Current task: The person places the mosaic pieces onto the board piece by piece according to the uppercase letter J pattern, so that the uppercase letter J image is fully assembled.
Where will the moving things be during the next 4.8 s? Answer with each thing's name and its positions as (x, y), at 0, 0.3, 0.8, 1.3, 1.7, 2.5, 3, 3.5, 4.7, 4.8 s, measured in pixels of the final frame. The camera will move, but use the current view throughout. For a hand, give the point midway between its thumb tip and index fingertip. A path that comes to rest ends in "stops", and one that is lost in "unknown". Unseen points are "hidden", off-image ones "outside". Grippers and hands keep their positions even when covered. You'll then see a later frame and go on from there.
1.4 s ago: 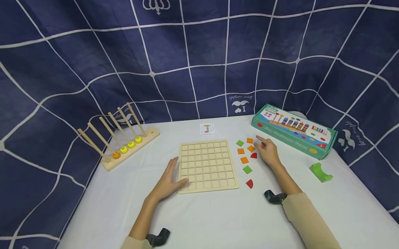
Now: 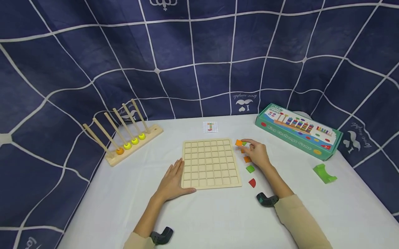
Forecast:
orange square tile: (239, 142) (220, 151) (204, 148) stops
green square tile: (244, 143) (244, 143) (244, 143) (244, 143) (244, 143) (244, 143) (243, 142) (243, 142) (208, 147) (208, 148)
right hand: (239, 145) (220, 152) (202, 149) (199, 149) (200, 148) (244, 139) (245, 144) (244, 143) (207, 148) (207, 148)

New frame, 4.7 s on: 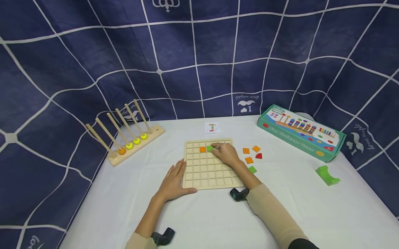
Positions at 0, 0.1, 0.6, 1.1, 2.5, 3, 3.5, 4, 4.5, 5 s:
orange square tile: (246, 151) (246, 151) (246, 151) hidden (243, 149) (227, 150) (218, 148) stops
right hand: (209, 149) (209, 149) (209, 149) (231, 147) (243, 150) (227, 151) (216, 149) (215, 149) (223, 149) (246, 157)

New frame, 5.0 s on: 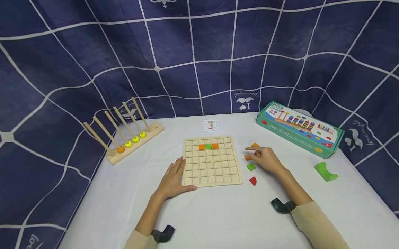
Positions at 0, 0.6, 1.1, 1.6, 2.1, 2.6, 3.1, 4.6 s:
orange square tile: (247, 158) (248, 157) (243, 153) (226, 152) (209, 151) stops
right hand: (245, 154) (249, 159) (245, 155) (226, 154) (209, 152) (208, 152) (208, 152) (251, 168)

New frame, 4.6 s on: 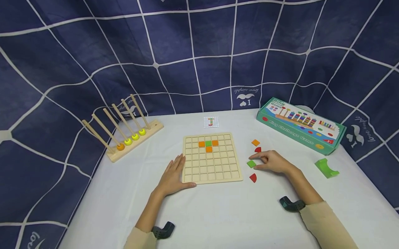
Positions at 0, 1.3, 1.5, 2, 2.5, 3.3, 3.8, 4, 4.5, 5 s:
green square tile: (251, 164) (223, 151) (214, 153) (209, 155) stops
orange square tile: (256, 142) (256, 142) (256, 142) (256, 142) (256, 142) (256, 142) (255, 143) (255, 143) (239, 145) (214, 159)
right hand: (252, 166) (223, 154) (214, 155) (207, 156) (209, 155) (254, 141) (256, 145) (256, 145) (239, 147) (214, 161)

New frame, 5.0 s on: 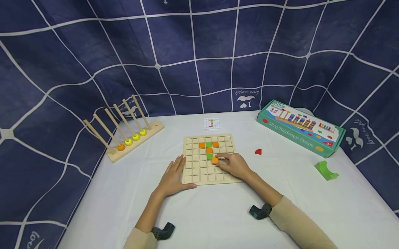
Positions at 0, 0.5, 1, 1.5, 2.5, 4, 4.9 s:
red quarter-circle tile: (253, 179) (253, 179) (253, 179) (253, 179) (253, 177) (211, 169) (210, 169)
right hand: (214, 162) (209, 164) (209, 164) (230, 163) (251, 182) (207, 173) (207, 171)

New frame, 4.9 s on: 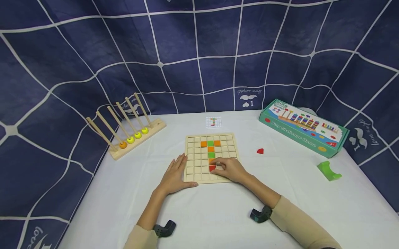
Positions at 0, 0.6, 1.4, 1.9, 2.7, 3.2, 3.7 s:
red quarter-circle tile: (261, 151) (260, 150) (259, 150) (256, 150) (256, 152) (236, 157) (208, 168)
right hand: (209, 170) (244, 154) (261, 151) (256, 152) (256, 154) (235, 159) (206, 171)

